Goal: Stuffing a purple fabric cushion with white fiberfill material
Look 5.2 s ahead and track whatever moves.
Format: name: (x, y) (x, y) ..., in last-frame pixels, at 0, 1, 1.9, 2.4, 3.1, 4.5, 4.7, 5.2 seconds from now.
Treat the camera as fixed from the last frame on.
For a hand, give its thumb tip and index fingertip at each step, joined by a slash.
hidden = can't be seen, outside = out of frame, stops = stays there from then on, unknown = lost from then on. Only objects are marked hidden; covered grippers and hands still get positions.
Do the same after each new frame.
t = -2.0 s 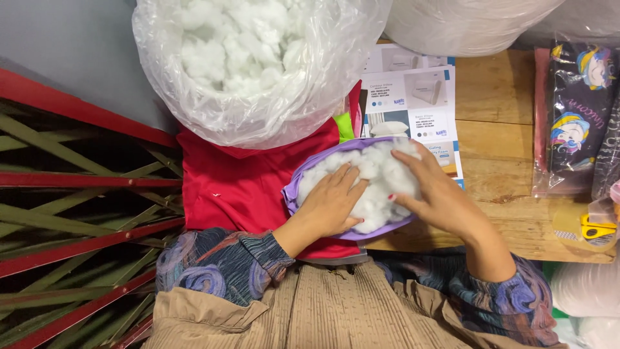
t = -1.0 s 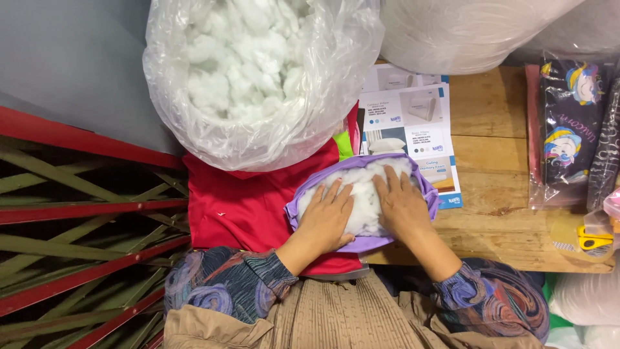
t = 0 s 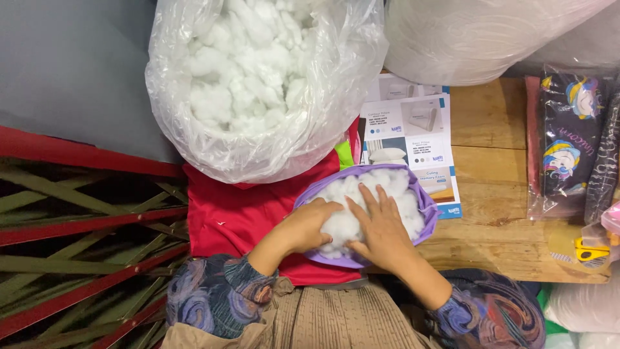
left hand: (328, 239)/(340, 209) (307, 230)/(327, 207) (316, 214)/(319, 215) (328, 229)/(330, 205) (317, 221)/(317, 221) (364, 246)/(366, 193) (356, 246)/(359, 196) (352, 240)/(353, 195)
right hand: (349, 246)/(346, 200) (397, 258)/(370, 220) (384, 214)/(366, 199) (368, 234)/(361, 211) (361, 227)/(359, 218) (383, 262)/(371, 208) (377, 233)/(361, 203) (389, 220)/(375, 190)

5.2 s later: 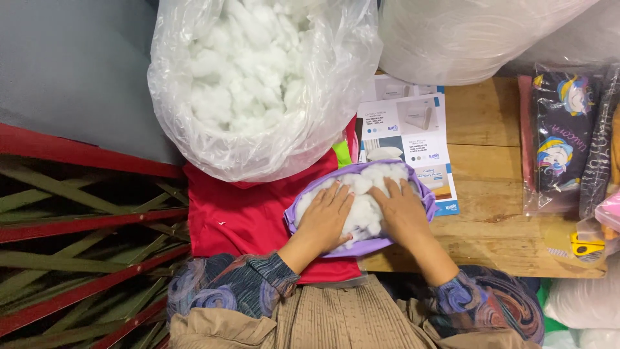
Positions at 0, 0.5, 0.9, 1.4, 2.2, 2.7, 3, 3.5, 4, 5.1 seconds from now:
left hand: (349, 238)/(350, 194) (357, 230)/(355, 187) (346, 231)/(347, 192) (353, 240)/(345, 192) (320, 212)/(324, 207) (382, 230)/(388, 204) (396, 212)/(394, 198) (392, 227)/(393, 202) (304, 211)/(293, 197) (297, 212)/(296, 200)
right hand: (386, 219)/(371, 190) (378, 210)/(377, 177) (365, 226)/(356, 189) (368, 235)/(365, 188) (350, 230)/(347, 215) (427, 190)/(429, 178) (426, 189)/(425, 187) (419, 190)/(422, 180) (321, 241)/(314, 217) (321, 237)/(316, 219)

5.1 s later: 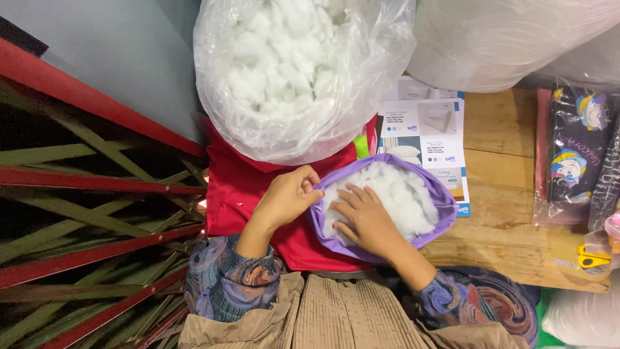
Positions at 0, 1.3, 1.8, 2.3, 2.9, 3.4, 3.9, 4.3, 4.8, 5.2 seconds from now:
left hand: (317, 198)/(316, 186) (376, 219)/(372, 195) (354, 230)/(355, 195) (347, 223)/(357, 201) (367, 225)/(368, 201) (346, 209)/(348, 198) (357, 215)/(371, 185) (369, 246)/(385, 208) (353, 217)/(364, 199) (373, 239)/(383, 180)
right hand: (336, 225)/(332, 207) (400, 205)/(398, 182) (368, 212)/(373, 188) (385, 231)/(370, 187) (399, 221)/(389, 183) (379, 215)/(374, 198) (395, 218)/(394, 199) (410, 227)/(413, 202) (434, 213)/(426, 192) (387, 245)/(382, 194)

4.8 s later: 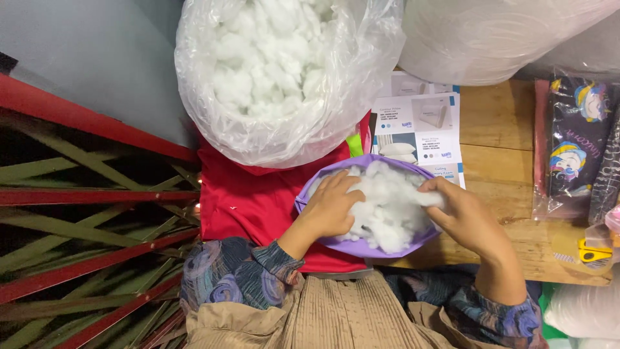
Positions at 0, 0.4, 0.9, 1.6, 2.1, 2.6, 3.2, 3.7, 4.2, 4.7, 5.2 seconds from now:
handful of white fiberfill: hidden hidden hidden hidden hidden (258, 89) (279, 86) (267, 92) (270, 102) (267, 80) (266, 66)
left hand: (350, 218)/(361, 199) (371, 241)/(379, 181) (345, 216)/(359, 194) (363, 226)/(365, 187) (360, 184)/(361, 166) (264, 133)/(257, 95) (267, 109)/(262, 92) (274, 121)/(256, 87) (275, 108)/(270, 80) (253, 89)/(240, 80) (246, 81)/(249, 73)
right hand: (431, 213)/(423, 192) (385, 246)/(379, 194) (409, 205)/(390, 187) (374, 223)/(370, 186) (367, 202)/(358, 160) (272, 114)/(258, 90) (280, 90)/(275, 76) (278, 120)/(266, 75) (276, 113)/(265, 98) (272, 72)/(281, 30) (258, 113)/(242, 76)

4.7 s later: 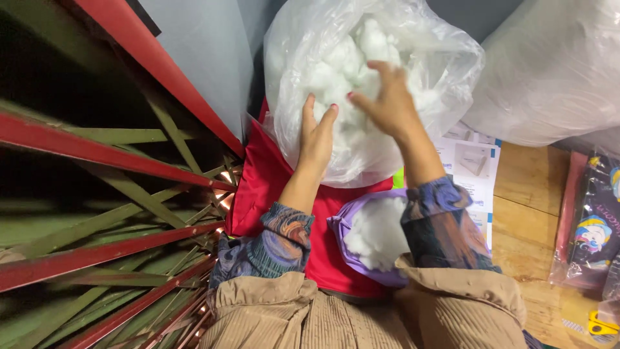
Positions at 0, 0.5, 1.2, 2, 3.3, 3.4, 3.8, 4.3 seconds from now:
handful of white fiberfill: (344, 105) (365, 96) (367, 109) (362, 106) (413, 225) (416, 227) (439, 250) (444, 254)
left hand: (333, 111)/(315, 97) (341, 104)/(343, 97) (331, 116)/(321, 103) (346, 122)/(353, 104) (401, 211)/(403, 194) (403, 214)/(405, 196) (396, 234)/(412, 214) (395, 243)/(407, 232)
right hand: (352, 98)/(371, 63) (344, 137)/(344, 101) (368, 151)/(351, 125) (353, 134)/(384, 101) (432, 251)/(435, 229) (442, 255)/(443, 235) (491, 278)/(486, 264) (500, 282)/(497, 265)

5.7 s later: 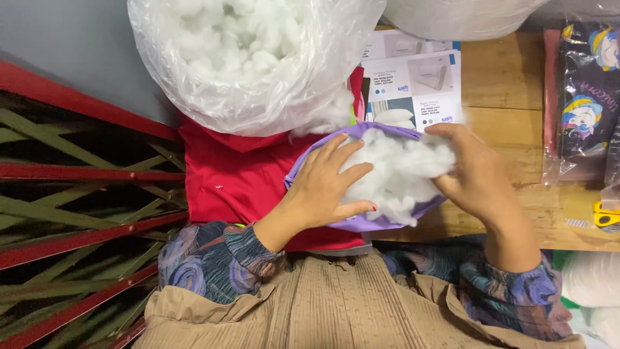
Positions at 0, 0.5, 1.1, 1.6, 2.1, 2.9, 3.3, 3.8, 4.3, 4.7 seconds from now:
handful of white fiberfill: (397, 170) (372, 175) (371, 174) (371, 176) (372, 179) (379, 172) (368, 173) (368, 177) stops
left hand: (375, 208)/(370, 165) (354, 203)/(357, 158) (369, 227)/(366, 150) (339, 198)/(358, 169) (328, 181)/(328, 176) (376, 221)/(370, 161) (344, 190)/(353, 165) (346, 207)/(351, 167) (364, 242)/(383, 189) (354, 203)/(359, 190)
right hand: (432, 176)/(427, 130) (374, 195)/(369, 150) (378, 218)/(366, 163) (384, 206)/(366, 164) (421, 184)/(406, 165) (403, 201)/(398, 145) (389, 212)/(368, 170) (380, 205)/(372, 167) (397, 173)/(396, 135) (367, 173)/(364, 155)

